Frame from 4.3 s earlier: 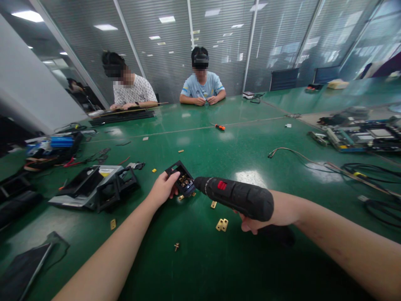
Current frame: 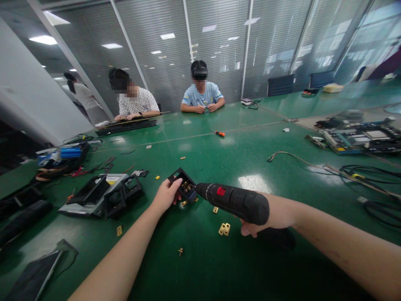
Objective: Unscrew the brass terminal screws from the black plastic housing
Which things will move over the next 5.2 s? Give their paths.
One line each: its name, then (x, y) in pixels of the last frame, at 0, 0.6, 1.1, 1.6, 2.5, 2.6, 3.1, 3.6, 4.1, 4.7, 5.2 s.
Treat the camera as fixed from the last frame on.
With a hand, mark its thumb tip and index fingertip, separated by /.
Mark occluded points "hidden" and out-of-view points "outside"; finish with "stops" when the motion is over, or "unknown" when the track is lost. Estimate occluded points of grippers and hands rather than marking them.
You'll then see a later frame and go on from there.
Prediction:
left hand: (184, 179)/(181, 184) (191, 187)/(184, 183) (189, 188)/(182, 181) (189, 188)/(181, 183) (188, 188)/(181, 181) (188, 187)/(181, 181) (186, 182)/(181, 180) stops

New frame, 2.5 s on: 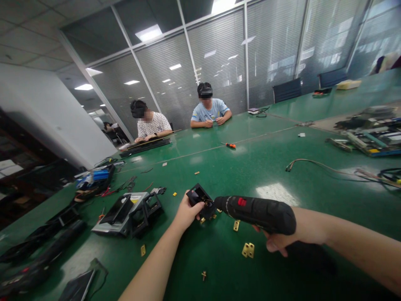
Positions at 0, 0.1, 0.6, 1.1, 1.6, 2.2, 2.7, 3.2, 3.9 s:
black cordless drill: (256, 212) (257, 212) (257, 211) (257, 211) (257, 208) (258, 209) (258, 204) (257, 202) (257, 208)
left hand: (206, 203)/(198, 196) (206, 203)/(198, 196) (204, 197)/(199, 195) (201, 195)/(198, 194) (202, 196)/(199, 194) (203, 197)/(199, 195) (202, 197)/(199, 195) (204, 200)/(199, 195) (203, 202)/(198, 194)
right hand: (271, 259)/(243, 229) (271, 259)/(245, 230) (271, 259)/(236, 213) (271, 257)/(240, 218) (269, 251)/(253, 226) (270, 255)/(259, 231) (273, 246)/(250, 222) (270, 243)/(251, 223) (272, 255)/(243, 220)

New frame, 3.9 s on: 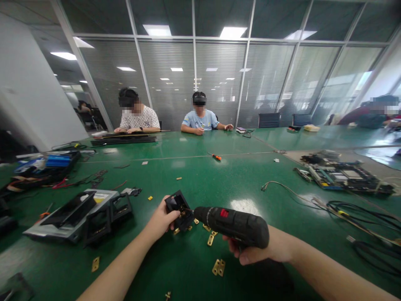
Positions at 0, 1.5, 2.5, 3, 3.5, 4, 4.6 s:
left hand: (181, 211)/(177, 201) (186, 219)/(178, 200) stops
right hand: (244, 274)/(220, 236) (238, 274)/(234, 253) (238, 269)/(214, 224) (238, 270)/(214, 227) (239, 270)/(214, 227) (239, 270)/(214, 228) (240, 270)/(220, 237)

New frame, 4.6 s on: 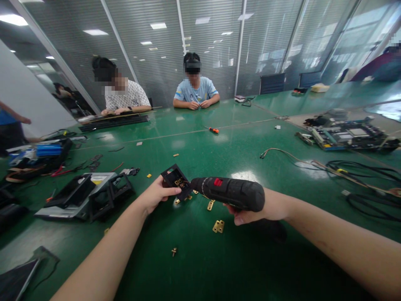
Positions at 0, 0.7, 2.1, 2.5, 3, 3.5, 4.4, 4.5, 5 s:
right hand: (234, 228)/(215, 203) (234, 228)/(219, 209) (233, 227)/(209, 191) stops

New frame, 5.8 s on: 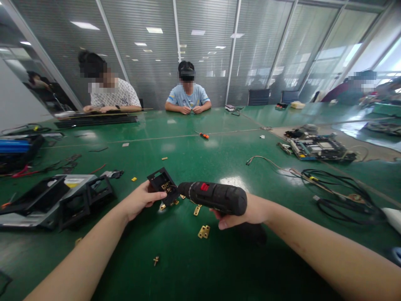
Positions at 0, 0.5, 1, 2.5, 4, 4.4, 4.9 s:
right hand: (219, 233)/(196, 199) (219, 233)/(196, 202) (219, 233)/(196, 198) (218, 232)/(196, 197) (222, 227)/(206, 203) (222, 228)/(210, 210) (221, 230)/(201, 204)

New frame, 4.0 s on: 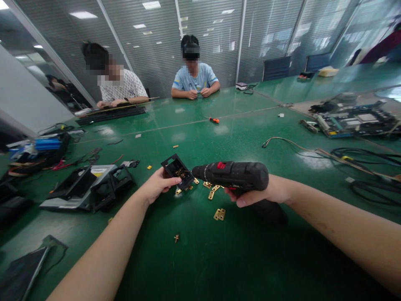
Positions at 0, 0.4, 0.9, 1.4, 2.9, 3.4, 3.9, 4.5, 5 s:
black cordless drill: (233, 174) (234, 174) (233, 177) (234, 177) (233, 179) (233, 180) stops
right hand: (238, 209)/(219, 186) (237, 210)/(224, 193) (236, 212)/(214, 187) (236, 212)/(215, 188) (234, 212)/(211, 177) (235, 214)/(211, 185) (233, 212)/(222, 197) (232, 214)/(208, 182) (232, 212)/(210, 185)

